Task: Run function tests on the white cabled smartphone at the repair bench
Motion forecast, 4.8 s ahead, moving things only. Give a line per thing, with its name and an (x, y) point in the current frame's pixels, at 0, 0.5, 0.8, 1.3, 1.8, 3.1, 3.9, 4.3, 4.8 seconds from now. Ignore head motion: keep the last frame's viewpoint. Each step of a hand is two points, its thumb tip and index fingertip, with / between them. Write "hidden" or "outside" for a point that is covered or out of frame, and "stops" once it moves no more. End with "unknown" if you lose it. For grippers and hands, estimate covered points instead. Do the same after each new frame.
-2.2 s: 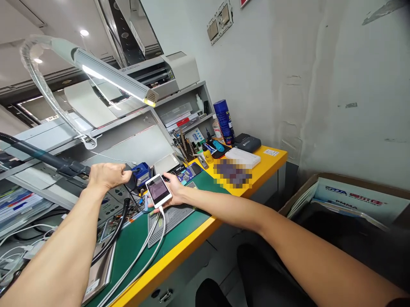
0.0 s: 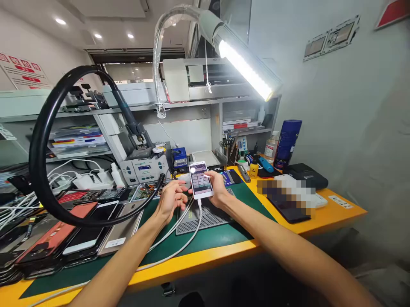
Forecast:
white smartphone with cable: (201, 180) (194, 184) (193, 183) (191, 184) (191, 184) (192, 185) (194, 186) (195, 187) (196, 188)
left hand: (184, 193)/(186, 185) (183, 193)/(195, 183) (183, 194)/(195, 182) (183, 195)/(195, 182) (184, 195)/(194, 184) (186, 196)/(197, 179) (185, 196)/(196, 183) (186, 198)/(197, 184) (188, 198)/(198, 186)
right hand: (204, 174)/(198, 177) (199, 177)/(196, 176) (200, 181)/(191, 176) (202, 198)/(188, 182) (201, 199)/(188, 183) (201, 194)/(191, 183) (197, 182)/(190, 180) (198, 171)/(190, 182) (201, 167)/(189, 179)

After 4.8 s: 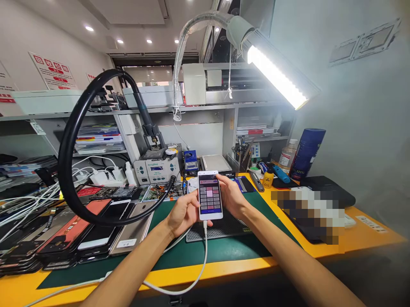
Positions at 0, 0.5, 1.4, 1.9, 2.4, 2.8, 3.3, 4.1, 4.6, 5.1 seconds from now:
right hand: (215, 174)/(202, 184) (217, 171)/(203, 180) (214, 179)/(213, 184) (219, 178)/(216, 184) (218, 177)/(214, 182) (217, 177)/(215, 183) stops

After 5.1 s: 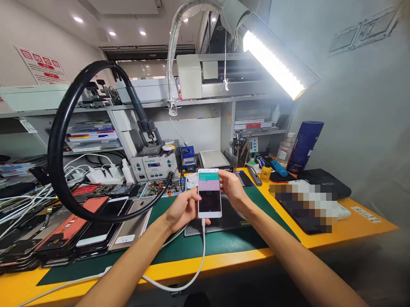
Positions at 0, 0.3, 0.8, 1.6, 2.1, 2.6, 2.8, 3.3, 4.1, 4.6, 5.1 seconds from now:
left hand: (203, 199)/(213, 188) (203, 199)/(213, 187) (202, 198)/(213, 187) (201, 192)/(215, 188) (205, 207)/(212, 191) (210, 210)/(214, 193) (212, 212)/(214, 194) (208, 208)/(214, 192) (207, 204)/(213, 193) (202, 186)/(214, 187) (199, 182)/(218, 188)

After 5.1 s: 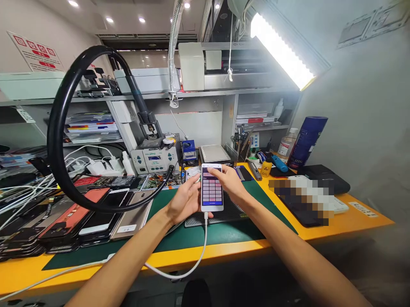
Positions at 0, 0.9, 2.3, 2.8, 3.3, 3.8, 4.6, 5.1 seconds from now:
left hand: (200, 175)/(219, 181) (200, 174)/(218, 180) (199, 174)/(219, 180) (197, 172)/(218, 181) (197, 172)/(218, 182) (198, 173)/(218, 181) (194, 170)/(216, 179) (193, 169)/(215, 175)
right hand: (208, 169)/(207, 171) (213, 165)/(214, 174) (214, 163)/(213, 173) (218, 162)/(215, 173) (215, 165)/(213, 173) (208, 169)/(207, 170) (214, 168)/(212, 173) (215, 167)/(211, 173)

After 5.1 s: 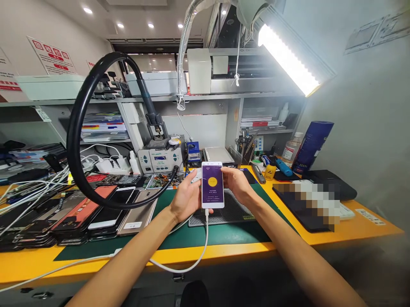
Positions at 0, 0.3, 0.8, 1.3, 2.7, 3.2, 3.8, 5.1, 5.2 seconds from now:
right hand: (220, 168)/(215, 174) (213, 181)/(209, 172) (217, 175)/(212, 173) (217, 174)/(212, 173) (216, 168)/(211, 176) (212, 178)/(204, 174) (215, 172)/(206, 176) (212, 187)/(207, 180) (213, 187)/(207, 180)

